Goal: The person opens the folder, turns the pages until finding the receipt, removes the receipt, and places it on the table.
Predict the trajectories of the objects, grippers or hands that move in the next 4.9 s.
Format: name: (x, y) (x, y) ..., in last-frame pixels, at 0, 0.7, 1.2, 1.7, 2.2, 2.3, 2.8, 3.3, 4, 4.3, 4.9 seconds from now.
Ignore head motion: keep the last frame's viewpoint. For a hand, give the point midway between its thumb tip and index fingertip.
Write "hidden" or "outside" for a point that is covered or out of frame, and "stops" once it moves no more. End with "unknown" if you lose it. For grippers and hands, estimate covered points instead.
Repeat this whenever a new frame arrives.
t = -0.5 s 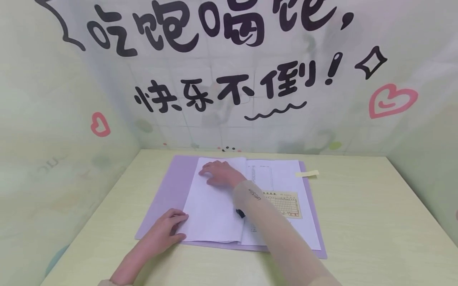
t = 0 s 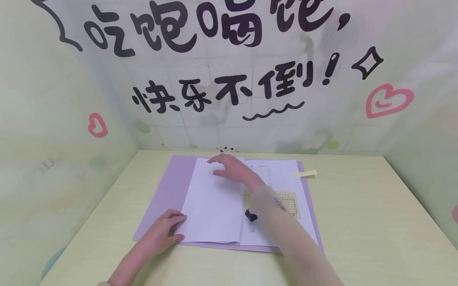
right hand: (204, 168) (245, 166) (265, 175) (278, 189) (285, 200) (286, 201) (285, 204) (286, 204) (286, 201) (285, 199) (287, 196)

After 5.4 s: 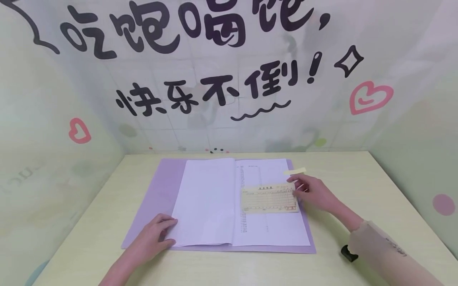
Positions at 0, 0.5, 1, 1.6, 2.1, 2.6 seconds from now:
yellow paper receipt: (270, 199) (291, 188) (316, 180) (333, 185) (333, 192) (334, 194)
right hand: (285, 187) (307, 176) (334, 169) (348, 173) (347, 179) (343, 183)

